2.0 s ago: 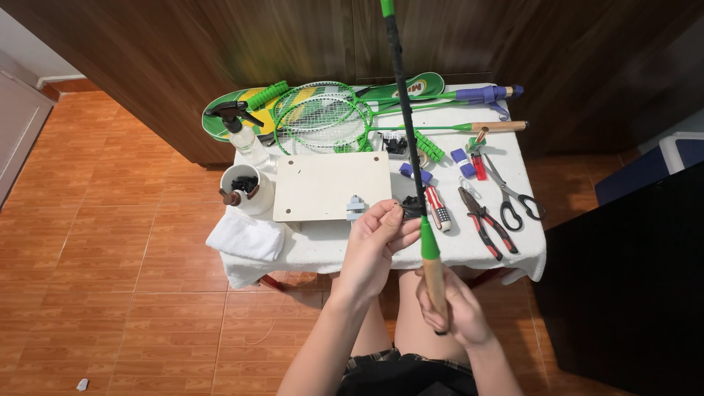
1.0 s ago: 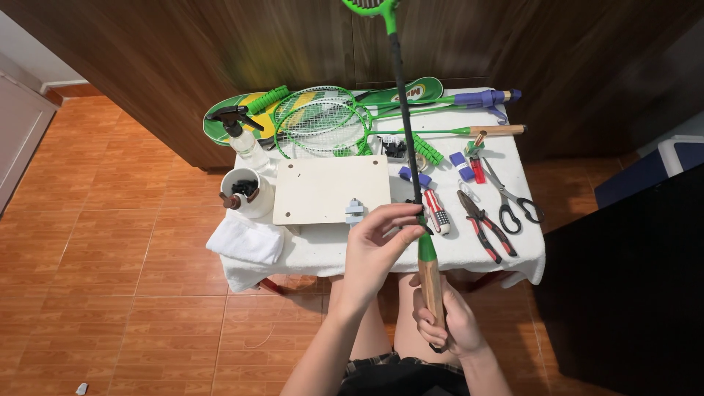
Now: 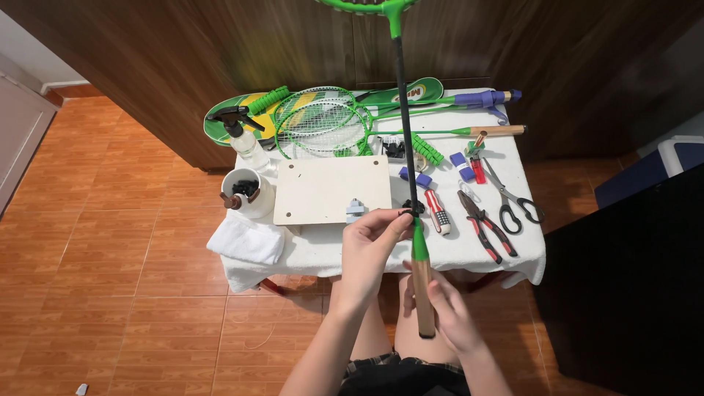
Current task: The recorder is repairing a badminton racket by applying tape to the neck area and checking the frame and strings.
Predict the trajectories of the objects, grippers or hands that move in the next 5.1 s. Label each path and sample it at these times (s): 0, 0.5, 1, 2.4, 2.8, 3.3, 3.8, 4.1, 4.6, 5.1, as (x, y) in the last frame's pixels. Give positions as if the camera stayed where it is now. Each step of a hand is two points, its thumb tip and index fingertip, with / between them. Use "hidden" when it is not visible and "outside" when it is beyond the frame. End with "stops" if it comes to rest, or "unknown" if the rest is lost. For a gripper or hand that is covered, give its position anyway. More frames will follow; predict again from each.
green badminton racket with black-taped shaft: (408, 143) (429, 143) (423, 142) (412, 141) (401, 142) (382, 152) (406, 137) (396, 140) (397, 139) (406, 138)
crumpled black tape strip: (408, 213) (412, 212) (420, 212) (419, 215) (410, 208) (392, 212) (407, 205) (407, 204) stops
left hand: (405, 219)/(409, 213) (407, 216)/(411, 218) (409, 224)/(412, 212) (413, 221)/(413, 217) (406, 213)/(407, 217) (390, 211)/(393, 213) (393, 210)/(402, 206) (399, 217)/(394, 194) (398, 208)/(400, 202) (397, 203)/(400, 199)
right hand: (433, 281)/(405, 265) (428, 304)/(424, 274) (454, 279)/(414, 275) (450, 286)/(411, 281) (436, 294)/(420, 272) (429, 286)/(403, 296) (442, 282)/(428, 262) (441, 282)/(426, 262) (429, 272)/(403, 256) (431, 284)/(417, 267)

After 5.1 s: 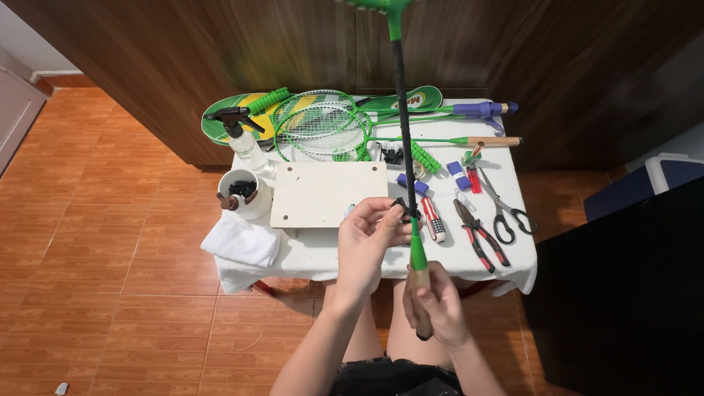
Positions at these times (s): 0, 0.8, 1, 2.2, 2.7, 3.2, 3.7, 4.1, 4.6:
green badminton racket with black-taped shaft: (407, 145) (411, 147) (405, 152) (412, 150) (416, 153) (430, 151) (425, 153) (421, 154) (414, 152)
crumpled black tape strip: (403, 207) (409, 209) (408, 212) (411, 213) (404, 210) (421, 213) (424, 227) (426, 228) (418, 215)
left hand: (397, 209)/(400, 205) (403, 219)/(398, 209) (402, 221)/(395, 212) (409, 216)/(408, 220) (399, 211)/(400, 211) (408, 219)/(407, 213) (408, 241)/(428, 222) (422, 240)/(423, 220) (413, 222)/(412, 215)
right hand: (426, 292)/(413, 274) (435, 290)/(417, 263) (432, 291)/(414, 266) (442, 280)/(427, 251) (439, 285)/(408, 272) (440, 296)/(421, 260) (440, 297)/(421, 262) (441, 300)/(421, 264) (435, 291)/(417, 260)

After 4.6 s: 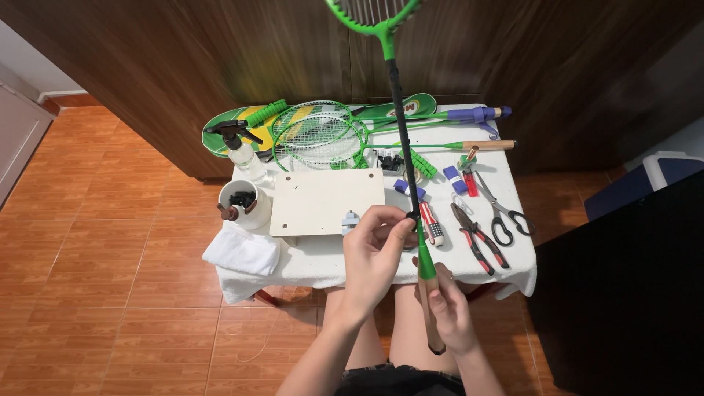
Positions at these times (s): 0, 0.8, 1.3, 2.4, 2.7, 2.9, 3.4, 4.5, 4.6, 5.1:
green badminton racket with black-taped shaft: (408, 157) (399, 171) (442, 167) (424, 170) (420, 175) (418, 175) (413, 176) (424, 174) (424, 173) (433, 170)
crumpled black tape strip: (412, 218) (401, 216) (428, 222) (427, 243) (430, 238) (424, 233) (420, 227) (410, 216) (411, 216) (427, 225)
left hand: (408, 224)/(407, 218) (396, 212)/(398, 214) (418, 237)/(411, 228) (417, 243)/(425, 225) (420, 242)/(416, 233) (417, 239)/(410, 236) (416, 231)/(417, 223) (406, 216)/(406, 220) (407, 216)/(407, 221) (410, 233)/(422, 221)
right hand: (433, 293)/(415, 263) (433, 299)/(407, 276) (453, 282)/(415, 281) (454, 285)/(411, 285) (453, 289)/(411, 289) (452, 293)/(412, 296) (438, 302)/(415, 270) (452, 288)/(409, 277) (465, 291)/(420, 270) (467, 294)/(425, 269)

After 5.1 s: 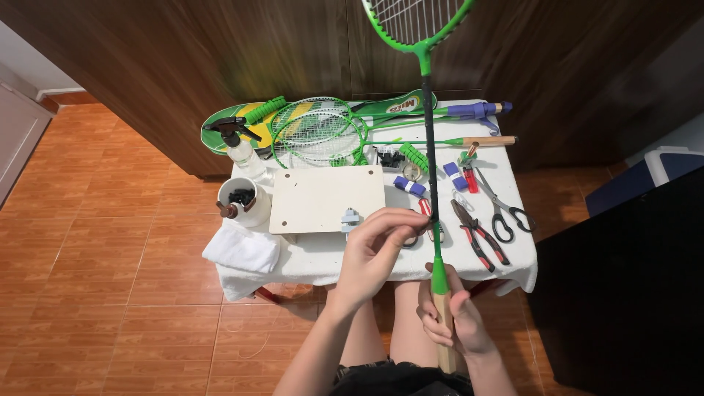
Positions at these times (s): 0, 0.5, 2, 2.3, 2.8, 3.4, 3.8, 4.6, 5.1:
green badminton racket with black-taped shaft: (432, 167) (418, 175) (412, 172) (396, 174) (401, 178) (396, 182) (400, 183) (402, 173) (399, 160)
crumpled black tape strip: (427, 223) (422, 231) (414, 217) (408, 216) (404, 222) (402, 233) (405, 234) (401, 247) (389, 204)
left hand: (409, 232)/(422, 219) (418, 239)/(418, 220) (424, 232)/(417, 205) (412, 225)/(405, 224) (402, 216)/(405, 221) (391, 235)/(401, 209) (403, 257)/(398, 226) (394, 244)/(409, 230) (387, 206)/(398, 192)
right hand: (467, 292)/(425, 267) (442, 300)/(424, 275) (432, 294)/(443, 271) (426, 294)/(438, 270) (435, 302)/(419, 281) (444, 288)/(411, 282) (447, 289)/(416, 281) (451, 285)/(419, 274) (413, 270)/(399, 253)

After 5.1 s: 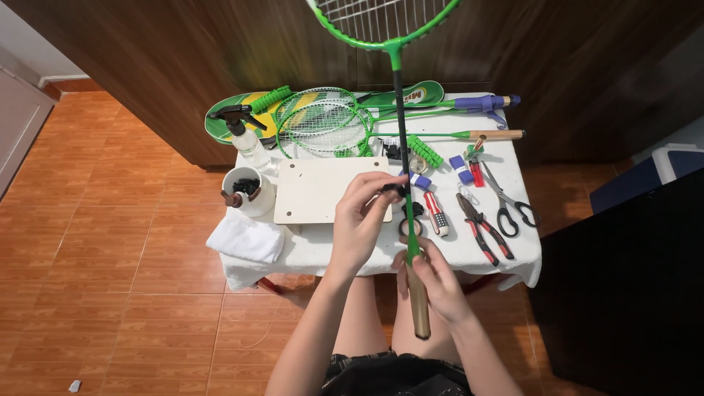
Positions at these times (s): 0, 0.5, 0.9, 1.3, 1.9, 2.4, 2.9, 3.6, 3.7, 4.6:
green badminton racket with black-taped shaft: (404, 148) (402, 135) (415, 135) (403, 139) (405, 151) (398, 159) (416, 159) stops
crumpled black tape strip: (394, 190) (397, 172) (410, 179) (404, 185) (397, 192) (394, 192) (410, 201) (410, 200) (404, 198) (401, 198)
left hand: (391, 192)/(403, 178) (390, 178)/(391, 162) (403, 190)/(402, 179) (402, 191)/(403, 174) (396, 190)/(397, 187) (391, 190)/(393, 193) (399, 201)/(404, 198) (402, 200)/(402, 204) (399, 200)/(396, 204) (413, 204)/(415, 200)
right hand: (415, 258)/(401, 241) (410, 239)/(394, 225) (416, 239)/(401, 226) (413, 245)/(399, 231) (411, 252)/(406, 236) (435, 254)/(404, 240) (440, 257)/(414, 238) (423, 263)/(411, 245) (422, 257)/(408, 241) (424, 265)/(423, 245)

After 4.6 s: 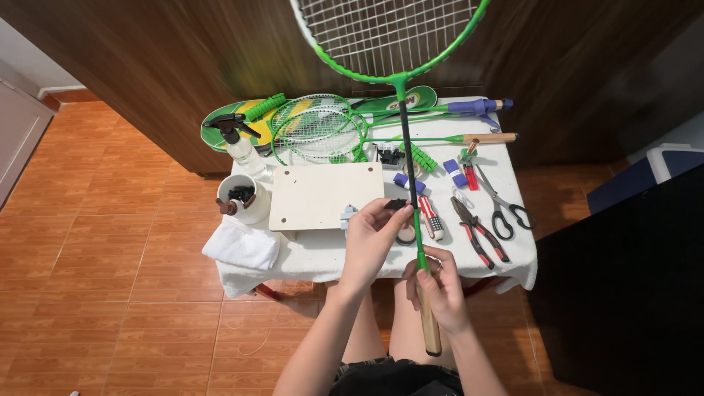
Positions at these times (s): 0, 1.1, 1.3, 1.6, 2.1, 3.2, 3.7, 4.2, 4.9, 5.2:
green badminton racket with black-taped shaft: (409, 165) (390, 179) (401, 174) (403, 175) (400, 177) (397, 179) (402, 175) (390, 175) (391, 175) (400, 178)
crumpled black tape strip: (397, 205) (377, 202) (375, 205) (395, 218) (390, 232) (401, 211) (394, 204) (386, 199) (384, 196) (380, 197)
left hand: (409, 210)/(411, 206) (385, 202)/(389, 211) (386, 207)/(388, 202) (401, 227)/(395, 203) (383, 236)/(393, 205) (396, 219)/(399, 212) (400, 208)/(404, 207) (391, 200)/(398, 202) (386, 197)/(392, 201) (383, 197)/(390, 201)
right hand: (422, 271)/(421, 251) (420, 271)/(408, 259) (428, 266)/(409, 254) (431, 267)/(411, 255) (430, 273)/(412, 261) (421, 288)/(412, 260) (421, 280)/(407, 265) (406, 287)/(405, 267) (407, 284)/(406, 267) (425, 265)/(405, 261)

